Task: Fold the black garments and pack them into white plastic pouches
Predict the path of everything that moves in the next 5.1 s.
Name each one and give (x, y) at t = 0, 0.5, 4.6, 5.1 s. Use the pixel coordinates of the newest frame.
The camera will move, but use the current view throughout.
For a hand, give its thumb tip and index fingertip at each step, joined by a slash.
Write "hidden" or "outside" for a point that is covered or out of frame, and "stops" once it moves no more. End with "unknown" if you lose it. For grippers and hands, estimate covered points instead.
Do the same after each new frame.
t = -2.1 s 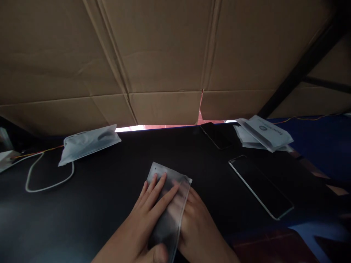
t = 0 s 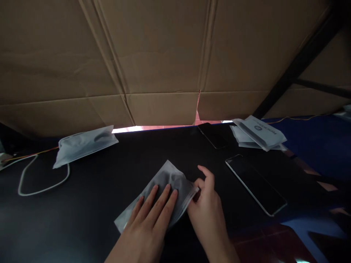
black garment: (167, 199) (171, 204) (162, 214) (167, 233)
white plastic zip pouch with barcode label: (156, 202) (161, 206) (156, 215) (163, 232)
left hand: (156, 225)/(179, 193) (179, 207)/(184, 181) unknown
right hand: (187, 189)/(196, 167) (199, 179)/(198, 170) (179, 251)/(170, 250) (194, 198)/(187, 203)

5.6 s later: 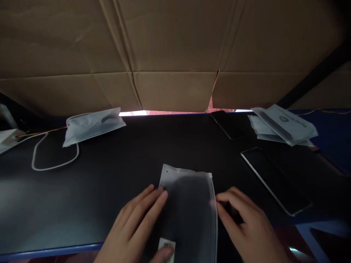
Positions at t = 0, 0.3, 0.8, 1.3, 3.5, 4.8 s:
black garment: (189, 218) (190, 215) (195, 190) (202, 187) (177, 200) (182, 187)
white plastic zip pouch with barcode label: (185, 218) (186, 219) (120, 205) (108, 189) (97, 182) (97, 182)
left hand: (167, 242)/(171, 203) (172, 228)/(171, 188) (105, 213)/(107, 184) (117, 196)/(122, 170) (151, 194)/(156, 192) (156, 136)/(158, 138)
right hand: (214, 198)/(212, 201) (190, 221)/(197, 187) (211, 188)/(209, 177) (213, 190)/(208, 165) (242, 203)/(230, 192) (215, 140)/(214, 140)

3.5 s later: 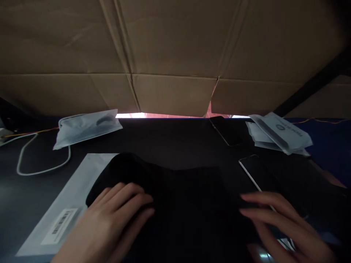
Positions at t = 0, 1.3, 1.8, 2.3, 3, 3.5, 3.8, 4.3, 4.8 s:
black garment: (173, 212) (179, 196) (178, 197) (176, 198) (168, 185) (180, 188) (198, 183) (190, 176) (210, 185)
left hand: (146, 205)/(151, 202) (153, 142)/(155, 143) unknown
right hand: (240, 215)/(227, 203) (213, 147)/(212, 147) unknown

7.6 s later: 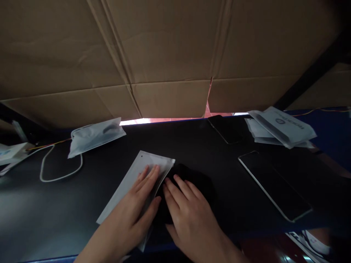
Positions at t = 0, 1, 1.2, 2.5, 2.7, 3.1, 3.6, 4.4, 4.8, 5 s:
black garment: (184, 197) (166, 198) (163, 200) (160, 205) (159, 204) (157, 209) (156, 209) (155, 213) (159, 214) (163, 214)
white plastic zip pouch with barcode label: (136, 197) (143, 198) (144, 198) (155, 201) (155, 202) (155, 208) (153, 204) (155, 207) (157, 209) (161, 208)
left hand: (155, 198)/(161, 169) (154, 210)/(168, 185) (158, 210)/(168, 180) (158, 224)/(163, 184) (155, 207)/(164, 177) (180, 162)/(179, 168) (177, 152)/(176, 165) (170, 153)/(166, 168) (172, 155)/(169, 170) (173, 155)/(172, 169)
right hand: (160, 217)/(162, 186) (138, 211)/(129, 193) (149, 233)/(148, 213) (156, 211)/(141, 194) (185, 199)/(167, 191) (194, 173)/(189, 176) (179, 184)/(180, 196) (177, 201)/(170, 185) (178, 188)/(177, 194) (181, 182)/(184, 196)

